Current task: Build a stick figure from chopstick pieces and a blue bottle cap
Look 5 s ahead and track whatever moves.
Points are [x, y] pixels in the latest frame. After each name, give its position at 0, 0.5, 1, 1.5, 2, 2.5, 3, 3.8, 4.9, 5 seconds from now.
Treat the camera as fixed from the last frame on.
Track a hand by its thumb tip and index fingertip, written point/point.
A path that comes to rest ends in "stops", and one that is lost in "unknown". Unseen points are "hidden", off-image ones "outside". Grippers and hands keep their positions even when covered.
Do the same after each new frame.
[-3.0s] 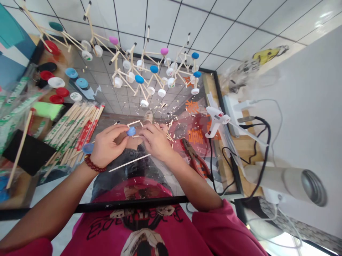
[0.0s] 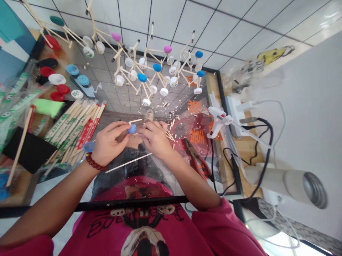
blue bottle cap figure with stick limbs: [133, 129] [132, 127] [131, 127] [130, 127] [133, 130] [128, 126] [124, 125] [125, 126] [121, 122] [121, 122]
white hot glue gun: [219, 118] [219, 118] [219, 118] [219, 118] [219, 118] [219, 118] [219, 118] [219, 118] [216, 116] [207, 122]
left hand: [127, 132]/[132, 128] [126, 131]/[130, 127] [126, 131]/[129, 126] [127, 133]/[127, 126] [128, 135]/[131, 129] [124, 131]/[126, 126] [119, 129]/[123, 124] [120, 131]/[126, 120] [119, 127]/[119, 122] [119, 127]/[119, 121]
right hand: [140, 132]/[134, 133] [153, 127]/[148, 123] [203, 137]/[203, 137] [140, 137]/[142, 127] [137, 133]/[139, 133] [150, 135]/[153, 127] [159, 138]/[159, 133] [211, 135]/[213, 138] [204, 126]/[204, 120] [195, 133]/[194, 126]

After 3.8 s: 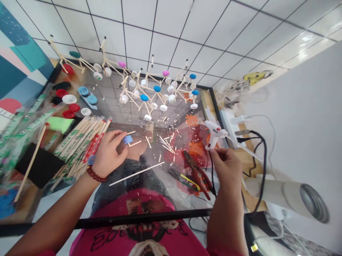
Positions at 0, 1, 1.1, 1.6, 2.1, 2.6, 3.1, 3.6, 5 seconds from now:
blue bottle cap figure with stick limbs: [128, 140] [126, 137] [125, 138] [127, 138] [127, 138] [126, 138] [126, 138] [129, 141] [122, 136]
white hot glue gun: [215, 132] [212, 130] [203, 137] [158, 153] [155, 153] [156, 153] [161, 155] [151, 151] [160, 149]
left hand: [124, 145]/[129, 135] [123, 141]/[124, 137] [123, 141]/[124, 136] [125, 142]/[125, 138] [124, 143]/[126, 138] [125, 143]/[125, 138] [127, 140]/[126, 137] [127, 141]/[128, 140] [129, 143]/[120, 136]
right hand: [209, 148]/[212, 151] [202, 140]/[201, 134] [194, 147]/[192, 140] [161, 164]/[156, 156] [157, 164]/[154, 157] [157, 164]/[154, 156] [161, 168]/[157, 164] [152, 163]/[148, 154] [158, 161]/[153, 162]

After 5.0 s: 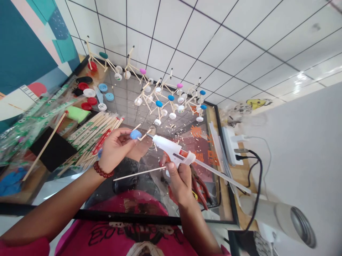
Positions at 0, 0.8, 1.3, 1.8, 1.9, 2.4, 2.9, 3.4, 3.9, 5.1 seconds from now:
white hot glue gun: [173, 151] [204, 144] [237, 142] [218, 142] stops
left hand: [142, 141]/[133, 134] [137, 143]/[137, 137] [137, 141]/[134, 134] [136, 140]/[133, 133] [136, 140]/[132, 133] [135, 139]/[134, 134] [134, 140]/[135, 136] [135, 142]/[135, 136] [132, 139]/[135, 136] [135, 141]/[137, 139]
right hand: [167, 163]/[160, 163] [211, 153]/[197, 148] [225, 141]/[225, 142] [211, 143]/[214, 140] [209, 144]/[211, 142] [213, 164]/[213, 159] [163, 157]/[161, 158] [165, 156]/[161, 157] [164, 155]/[159, 155] [149, 145]/[145, 145]

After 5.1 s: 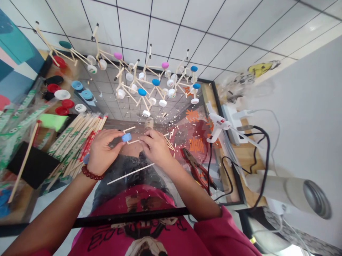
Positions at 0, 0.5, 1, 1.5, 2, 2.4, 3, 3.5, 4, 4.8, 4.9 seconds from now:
left hand: [124, 140]/[125, 137] [124, 140]/[126, 137] [124, 140]/[125, 135] [124, 140]/[125, 134] [122, 139]/[125, 137] [122, 140]/[125, 136] [121, 140]/[124, 134] [122, 139]/[126, 134] [122, 139]/[124, 134] [88, 159]/[87, 154] [99, 161]/[99, 153]
right hand: [141, 140]/[138, 141] [140, 141]/[137, 143] [147, 138]/[142, 136] [150, 141]/[145, 140] [142, 139]/[138, 141] [142, 139]/[138, 139] [143, 139]/[139, 137] [142, 138]/[138, 137] [143, 138]/[138, 136] [175, 153]/[170, 151] [163, 153]/[159, 146]

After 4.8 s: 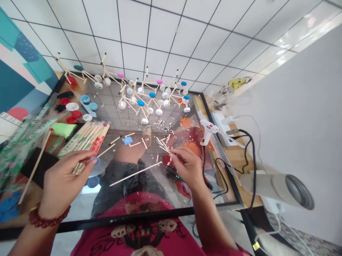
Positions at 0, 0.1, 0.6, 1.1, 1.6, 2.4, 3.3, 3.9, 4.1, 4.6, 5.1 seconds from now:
short chopstick piece: [145, 143] [145, 143] [145, 143] [143, 140] [145, 144] [145, 143] [145, 143] [141, 137] stops
left hand: [95, 159]/[94, 155] [104, 161]/[104, 155] [116, 154]/[120, 145] [116, 155]/[120, 145] [118, 156]/[122, 146] [105, 153]/[106, 142] [138, 183]/[142, 187] [149, 182]/[157, 185] unknown
right hand: [172, 154]/[167, 152] [161, 155]/[157, 149] [140, 147]/[131, 134] [140, 144]/[133, 136] [142, 148]/[138, 142] [149, 147]/[145, 146] [159, 151]/[157, 152] [147, 140]/[144, 143] [148, 139]/[143, 137] [147, 141]/[138, 135] [145, 140]/[138, 140]

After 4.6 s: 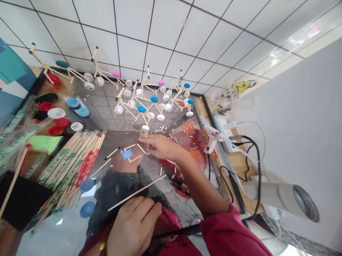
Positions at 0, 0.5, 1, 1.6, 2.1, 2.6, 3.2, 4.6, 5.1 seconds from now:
short chopstick piece: [142, 149] [140, 149] [140, 150] [140, 150] [144, 146] [165, 206] [130, 186] [132, 200] [132, 198]
left hand: [153, 210]/[163, 208] [152, 209]/[162, 207] [152, 207]/[162, 206] [151, 206]/[162, 204] [151, 207]/[161, 206] [153, 204]/[160, 193] [134, 190]/[132, 177] [136, 202]/[142, 193] [136, 201]/[142, 192]
right hand: [149, 151]/[138, 145] [147, 150]/[138, 150] [145, 149]/[136, 148] [146, 147]/[135, 148] [144, 146]/[146, 147] [164, 202]/[161, 206] [174, 169]/[169, 168] [146, 144]/[142, 146] [147, 150]/[137, 140]

